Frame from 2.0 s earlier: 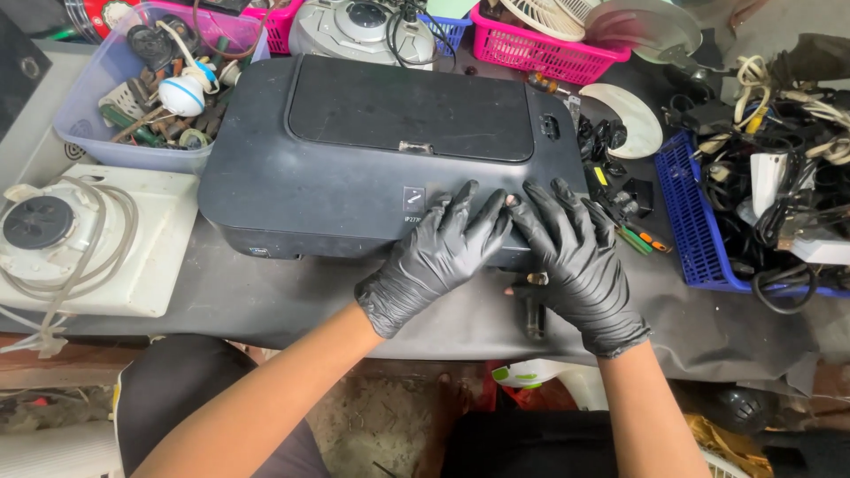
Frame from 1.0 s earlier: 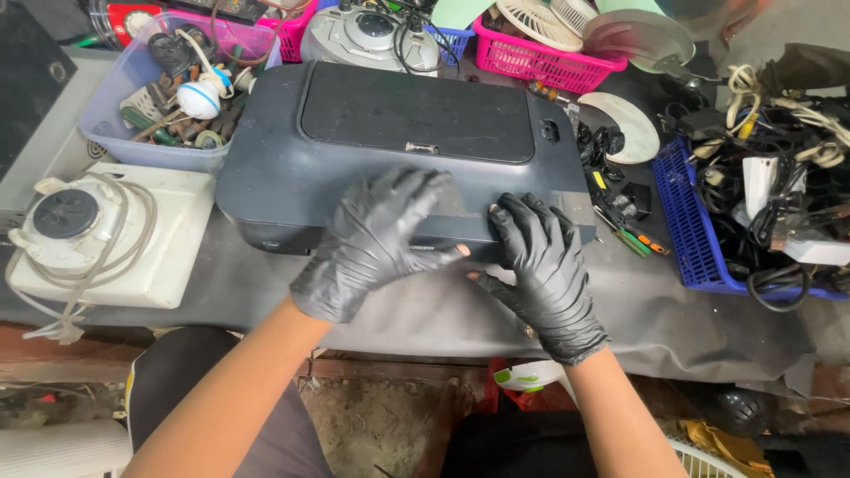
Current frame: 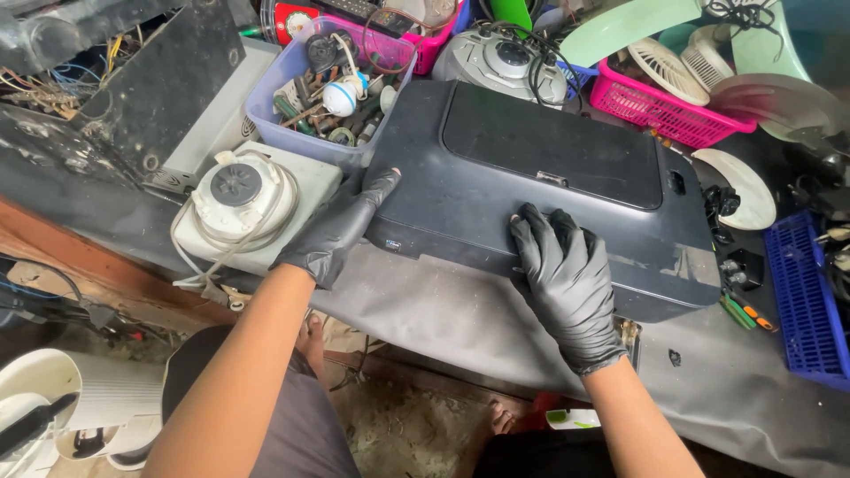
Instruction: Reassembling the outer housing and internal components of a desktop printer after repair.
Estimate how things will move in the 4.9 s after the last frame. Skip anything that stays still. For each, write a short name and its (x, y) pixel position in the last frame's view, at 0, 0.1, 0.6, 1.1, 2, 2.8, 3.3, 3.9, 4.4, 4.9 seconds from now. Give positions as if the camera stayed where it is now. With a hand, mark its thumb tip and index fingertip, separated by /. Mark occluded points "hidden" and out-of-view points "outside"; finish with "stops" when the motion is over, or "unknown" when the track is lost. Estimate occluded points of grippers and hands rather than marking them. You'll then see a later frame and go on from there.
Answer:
dark gray Canon printer: (538, 193) (539, 192) (546, 190) (546, 190) (541, 192) (531, 187) (533, 188) (520, 188) (540, 187) (550, 193)
left hand: (399, 171)/(372, 166) (400, 176)/(371, 166) (393, 160)/(378, 167) (406, 154)/(383, 161) (430, 185)/(425, 159) (587, 311)/(626, 227) (570, 206)/(590, 197) (595, 277)/(632, 252) (642, 287)/(702, 223) (705, 263)/(753, 186)
right hand: (517, 265)/(515, 221) (514, 265)/(514, 220) (518, 264)/(531, 211) (521, 275)/(531, 219) (692, 265)/(675, 251) (678, 268)/(667, 271) (682, 321)/(687, 274) (644, 316)/(660, 310) (682, 309)/(692, 313) (713, 316)/(726, 335)

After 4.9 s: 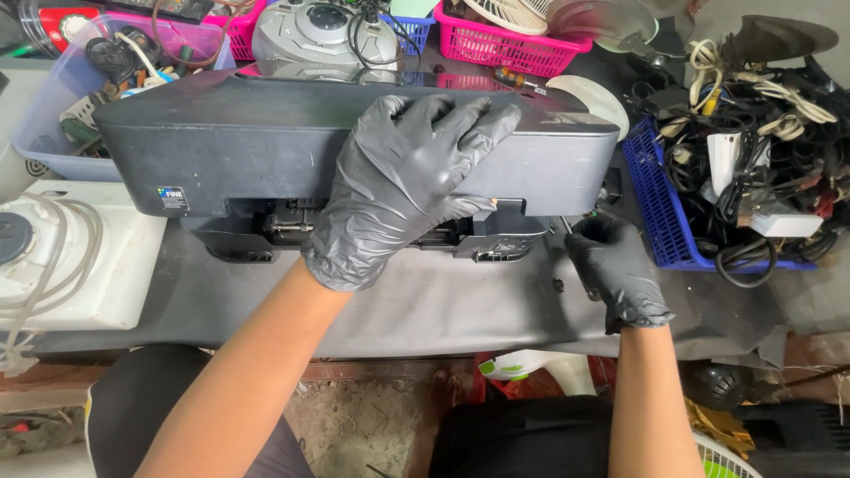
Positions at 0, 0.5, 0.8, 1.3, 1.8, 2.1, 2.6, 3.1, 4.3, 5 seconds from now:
dark gray Canon printer: (361, 157) (361, 141) (361, 133) (361, 142) (367, 154) stops
left hand: (504, 191)/(515, 102) (511, 149)/(517, 43) (503, 141)/(507, 32) (480, 190)/(482, 106) (464, 250)/(482, 184) (467, 267)/(466, 207) (469, 220)/(470, 195) (417, 233)/(426, 215) (485, 239)/(482, 221) (466, 234)/(488, 216)
right hand: (566, 236)/(576, 251) (550, 226)/(555, 219) (558, 189)/(555, 182) (568, 177)/(565, 168) (578, 164)/(569, 145) (512, 191)/(535, 177) (512, 198)/(519, 186) (469, 248)/(518, 163) (471, 260)/(566, 163) (488, 254)/(573, 167)

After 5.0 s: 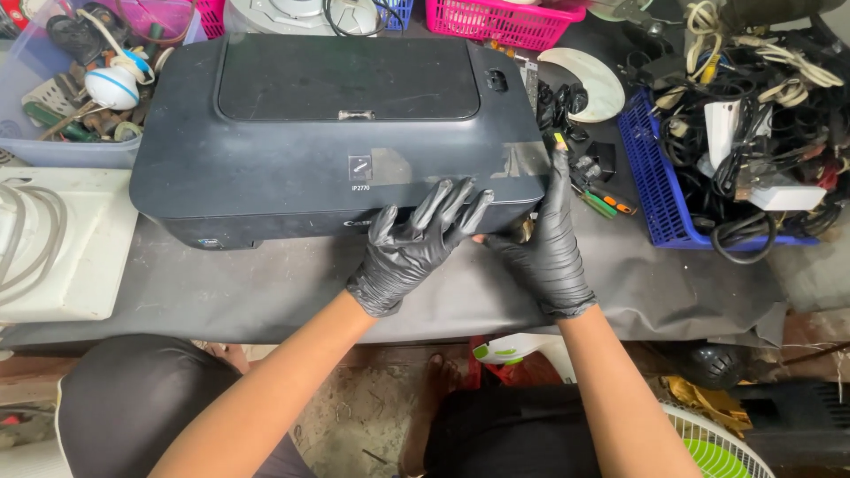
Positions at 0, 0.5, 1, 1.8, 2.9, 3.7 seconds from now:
left hand: (452, 218)/(475, 199) (451, 220)/(480, 202) (448, 262)/(457, 252) (462, 255)/(465, 243) (440, 244)/(436, 239) (439, 249)/(437, 233)
right hand: (475, 239)/(562, 143) (495, 232)/(550, 145) (479, 222)/(541, 153) (471, 221)/(526, 164) (478, 209)/(523, 166) (447, 240)/(554, 161)

